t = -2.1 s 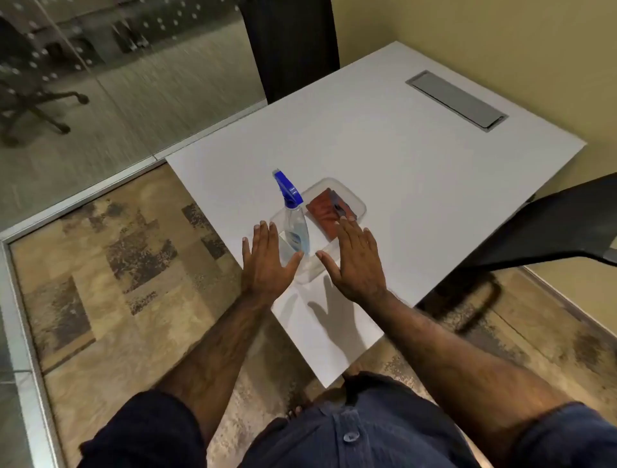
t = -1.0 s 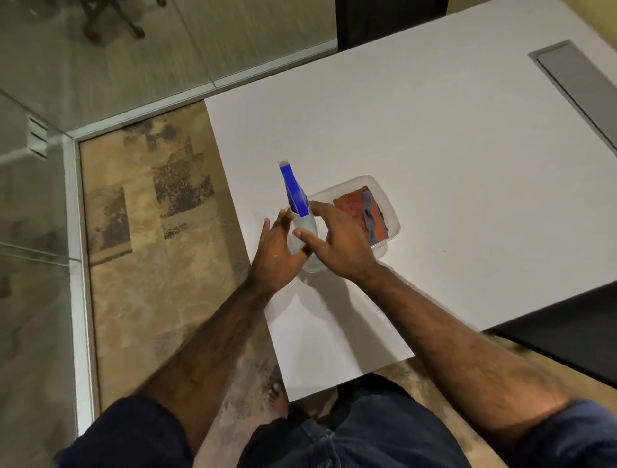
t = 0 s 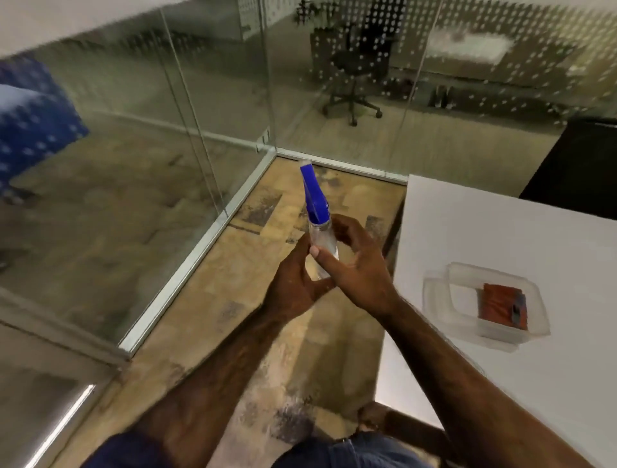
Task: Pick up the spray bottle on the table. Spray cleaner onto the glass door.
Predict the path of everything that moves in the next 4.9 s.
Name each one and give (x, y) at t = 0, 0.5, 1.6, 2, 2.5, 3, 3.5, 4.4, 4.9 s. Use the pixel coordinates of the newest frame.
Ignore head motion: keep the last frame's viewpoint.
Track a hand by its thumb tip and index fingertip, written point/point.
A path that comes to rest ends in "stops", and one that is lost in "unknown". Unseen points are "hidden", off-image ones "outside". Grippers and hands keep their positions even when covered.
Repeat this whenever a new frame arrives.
clear spray bottle with blue nozzle: (322, 233) (111, 289) outside outside hidden hidden hidden hidden hidden
left hand: (330, 271)/(313, 237) (157, 330)/(120, 283) outside unknown
right hand: (308, 250)/(321, 222) (91, 318)/(75, 291) outside outside unknown

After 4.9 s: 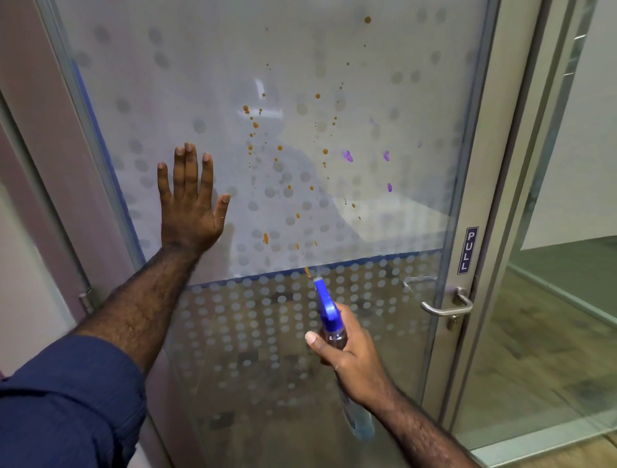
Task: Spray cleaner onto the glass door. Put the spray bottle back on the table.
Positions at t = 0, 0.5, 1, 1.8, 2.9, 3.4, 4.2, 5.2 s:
clear spray bottle with blue nozzle: (341, 355) (361, 284) (351, 222) (362, 219) outside hidden hidden hidden
left hand: (224, 192)/(199, 154) (224, 192)/(199, 153) (224, 193)/(199, 154) (224, 193)/(199, 153) outside/(578, 369) outside unknown
right hand: (307, 335)/(316, 314) (336, 254)/(348, 241) (320, 199)/(332, 189) (332, 188)/(349, 167) outside outside unknown

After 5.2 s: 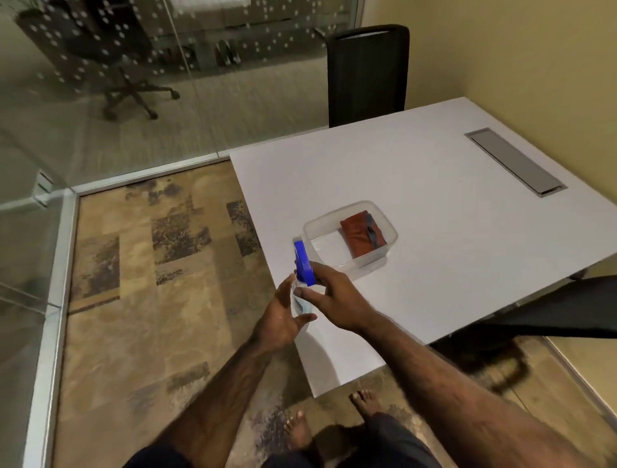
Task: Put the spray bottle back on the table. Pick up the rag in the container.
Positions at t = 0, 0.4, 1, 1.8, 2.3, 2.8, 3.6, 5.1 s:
red-orange rag with gray trim: (362, 234) (362, 234) (362, 234) (362, 234) (362, 234) (366, 236) (375, 228) (256, 164)
left hand: (293, 283)/(295, 281) (321, 285)/(300, 279) (349, 330)/(294, 319) (363, 255)/(341, 240) (360, 232)/(349, 218) (369, 229)/(364, 214) (366, 216)/(370, 211) (178, 167)/(158, 153)
right hand: (298, 285)/(301, 266) (302, 283)/(300, 262) (329, 279)/(325, 246) (373, 235)/(369, 214) (379, 231)/(380, 207) (392, 223)/(392, 205) (398, 217)/(401, 200) (255, 108)/(240, 98)

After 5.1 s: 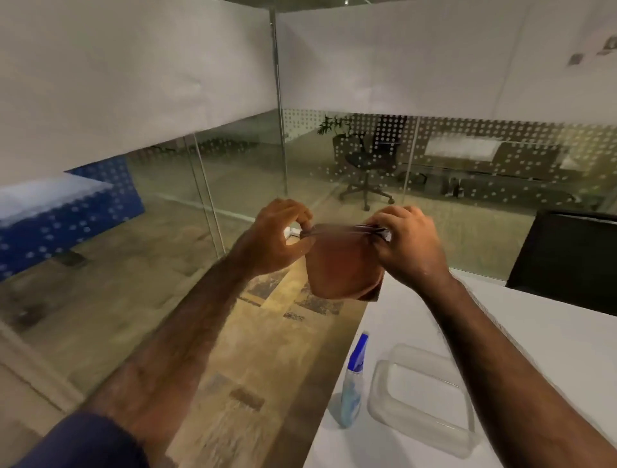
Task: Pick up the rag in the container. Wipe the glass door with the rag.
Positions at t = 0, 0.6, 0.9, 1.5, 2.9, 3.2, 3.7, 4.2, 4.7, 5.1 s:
red-orange rag with gray trim: (344, 262) (141, 270) (3, 303) outside outside outside hidden outside outside outside
left hand: (304, 241)/(300, 231) (92, 313)/(69, 270) outside outside outside outside outside unknown
right hand: (362, 234)/(360, 225) (160, 237)/(159, 229) (44, 265)/(31, 252) outside outside outside unknown

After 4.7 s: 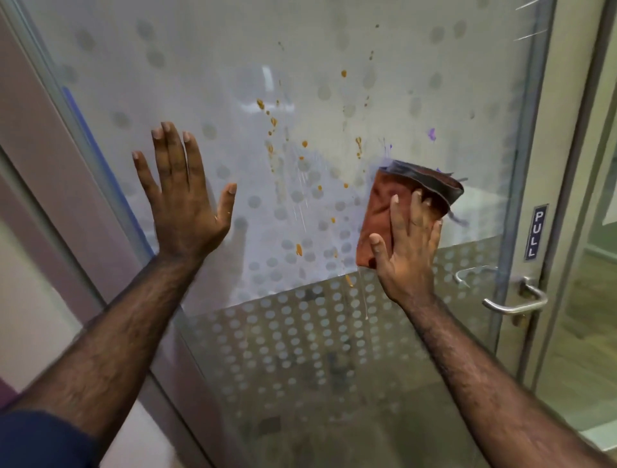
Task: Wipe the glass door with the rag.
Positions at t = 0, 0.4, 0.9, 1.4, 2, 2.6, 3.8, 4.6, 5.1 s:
red-orange rag with gray trim: (403, 212) (390, 251) (381, 256) (369, 276) (343, 303) (335, 305) (382, 216) (354, 194) (432, 140)
left hand: (229, 180)/(177, 135) (229, 181)/(178, 135) (229, 179)/(178, 134) (228, 178)/(179, 140) (251, 243)/(216, 210) (253, 255)/(221, 220) (228, 167)/(192, 128) (226, 169)/(195, 128) (234, 172)/(196, 128)
right hand: (378, 231)/(399, 197) (365, 267)/(392, 239) (363, 248)/(402, 222) (342, 279)/(388, 254) (312, 307)/(352, 279) (319, 313)/(328, 280) (368, 222)/(392, 185) (339, 207)/(349, 160) (416, 131)/(447, 102)

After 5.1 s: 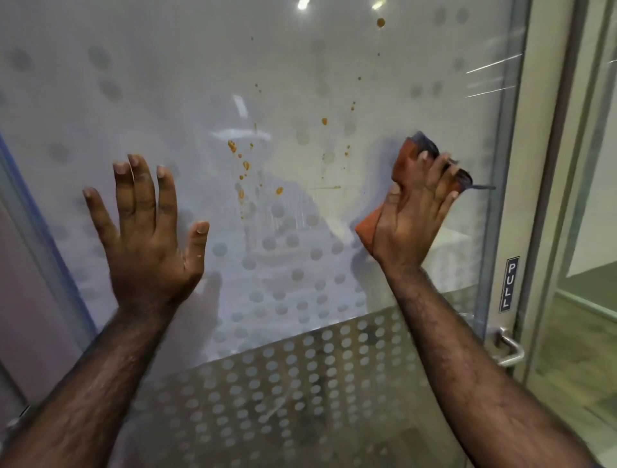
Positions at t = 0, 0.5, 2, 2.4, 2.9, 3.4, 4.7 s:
red-orange rag with gray trim: (413, 193) (308, 214) (347, 179) (280, 184) (337, 172) (236, 150) (220, 39)
left hand: (195, 218)/(152, 167) (193, 219)/(152, 167) (154, 160)/(105, 100) (154, 159)/(106, 99) (145, 160)/(104, 99) (148, 161)/(105, 100) (164, 165)/(107, 101)
right hand: (396, 183)/(426, 156) (296, 230)/(299, 174) (326, 170)/(346, 128) (243, 185)/(258, 135) (317, 169)/(334, 126) (213, 155)/(213, 99) (188, 37)/outside

